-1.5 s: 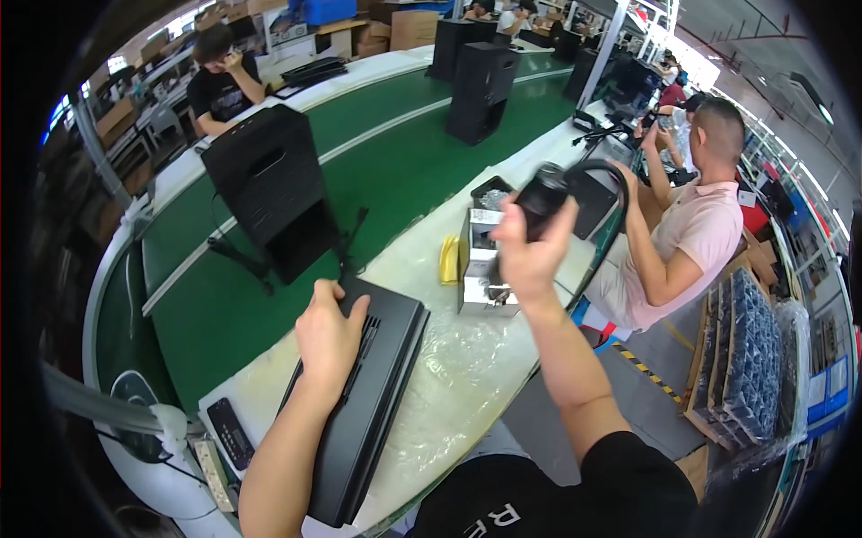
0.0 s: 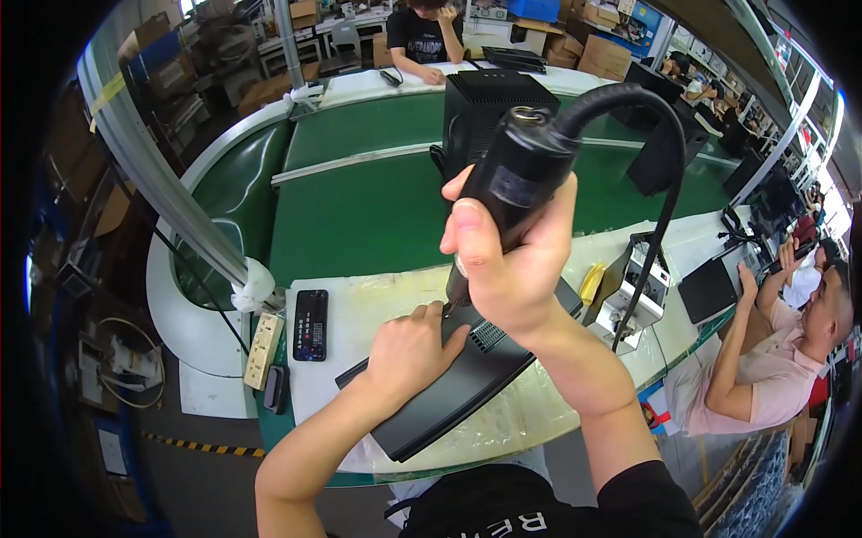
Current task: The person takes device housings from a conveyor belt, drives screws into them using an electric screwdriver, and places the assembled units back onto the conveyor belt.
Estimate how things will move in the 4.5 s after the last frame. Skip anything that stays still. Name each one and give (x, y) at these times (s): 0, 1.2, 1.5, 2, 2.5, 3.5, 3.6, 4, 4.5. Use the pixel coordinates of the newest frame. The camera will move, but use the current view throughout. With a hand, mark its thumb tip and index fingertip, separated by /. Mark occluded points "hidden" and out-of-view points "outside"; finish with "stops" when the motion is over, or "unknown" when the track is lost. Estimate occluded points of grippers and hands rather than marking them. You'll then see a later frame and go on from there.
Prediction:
black device housing with vents: (455, 370) (465, 348) (454, 348) (462, 355) (555, 335) (563, 324) (565, 323) (567, 325) hidden
black corded electric screwdriver: (501, 208) (691, 269) (681, 292) (710, 310) (824, 248) (835, 224) (832, 224) (827, 228) (822, 231)
left hand: (464, 332)/(435, 315) (381, 355)/(374, 349) (310, 360)/(335, 379) (316, 347)/(351, 362) (642, 308)/(611, 251) (645, 303)/(618, 249) stops
right hand: (460, 207)/(506, 163) (672, 256)/(703, 241) (678, 280)/(699, 278) (736, 294)/(737, 276) unknown

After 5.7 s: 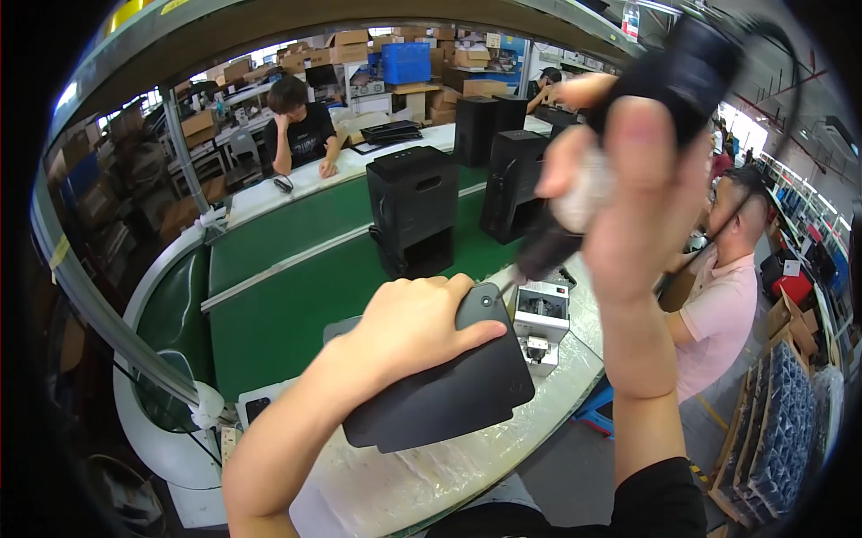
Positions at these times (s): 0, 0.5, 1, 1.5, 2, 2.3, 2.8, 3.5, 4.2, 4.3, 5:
black device housing with vents: (428, 374) (399, 315) (369, 374) (404, 391) (404, 391) (405, 403) (406, 408) (409, 410) (417, 391) (414, 390) (395, 426)
black corded electric screwdriver: (617, 155) (593, 301) (571, 314) (569, 303) (551, 299) (400, 264) (357, 270) (344, 275) (578, 307) (573, 307) (286, 371)
left hand: (493, 329)/(456, 299) (296, 282)/(306, 276) (266, 298)/(285, 302) (409, 299)/(393, 311) (401, 368)/(374, 348) (400, 376)/(366, 382) (404, 378)/(370, 387) (402, 377)/(367, 386) (383, 395)/(364, 381) (358, 428)/(348, 409) (346, 451)/(327, 435)
right hand: (651, 104)/(608, 85) (592, 283)/(605, 280) (563, 307)/(583, 293) (558, 294)/(583, 281) (553, 288)/(560, 255) (396, 248)/(418, 195) (337, 276)/(361, 226) (319, 288)/(342, 242) (572, 293)/(590, 284) (569, 295)/(588, 285) (262, 394)/(290, 269)

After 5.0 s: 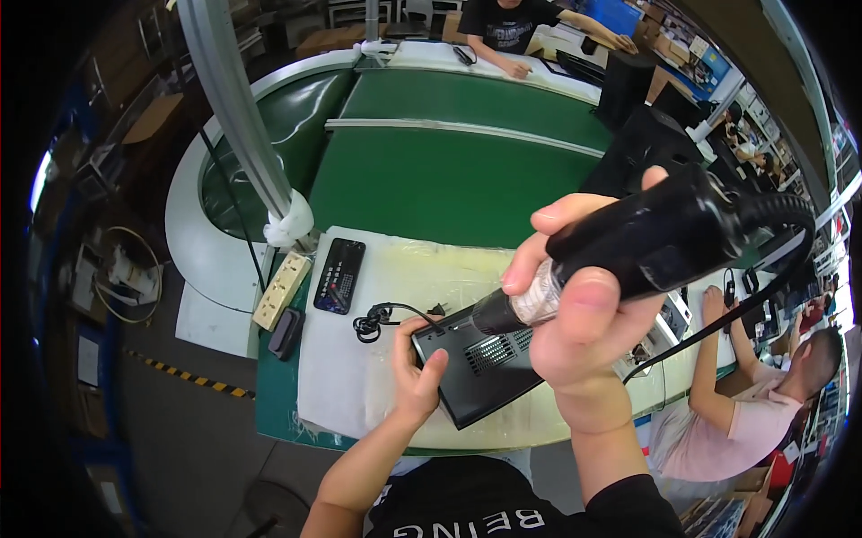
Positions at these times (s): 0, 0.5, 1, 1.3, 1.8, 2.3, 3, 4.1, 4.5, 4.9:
black device housing with vents: (512, 352) (499, 367) (507, 363) (519, 326) (519, 323) (510, 341) (497, 363) (511, 240) (579, 185) (569, 140)
black corded electric screwdriver: (599, 262) (530, 239) (557, 228) (723, 323) (694, 333) (623, 301) (497, 254) (631, 389) (582, 402) (582, 402)
left hand: (444, 351)/(428, 323) (447, 352)/(433, 323) (447, 352)/(434, 321) (428, 350)/(409, 317) (423, 348)/(410, 316) (447, 352)/(432, 320) (456, 356)/(437, 323) (424, 259)/(442, 250) (568, 224)/(579, 222) (563, 197)/(571, 187)
right hand: (605, 286)/(640, 149) (489, 273)/(566, 146) (505, 268)/(568, 157) (732, 303)/(758, 290) (695, 320)/(708, 320) (694, 341)/(702, 188) (438, 310)/(460, 210) (641, 374)/(634, 371) (585, 388)/(572, 380) (589, 391)/(571, 372)

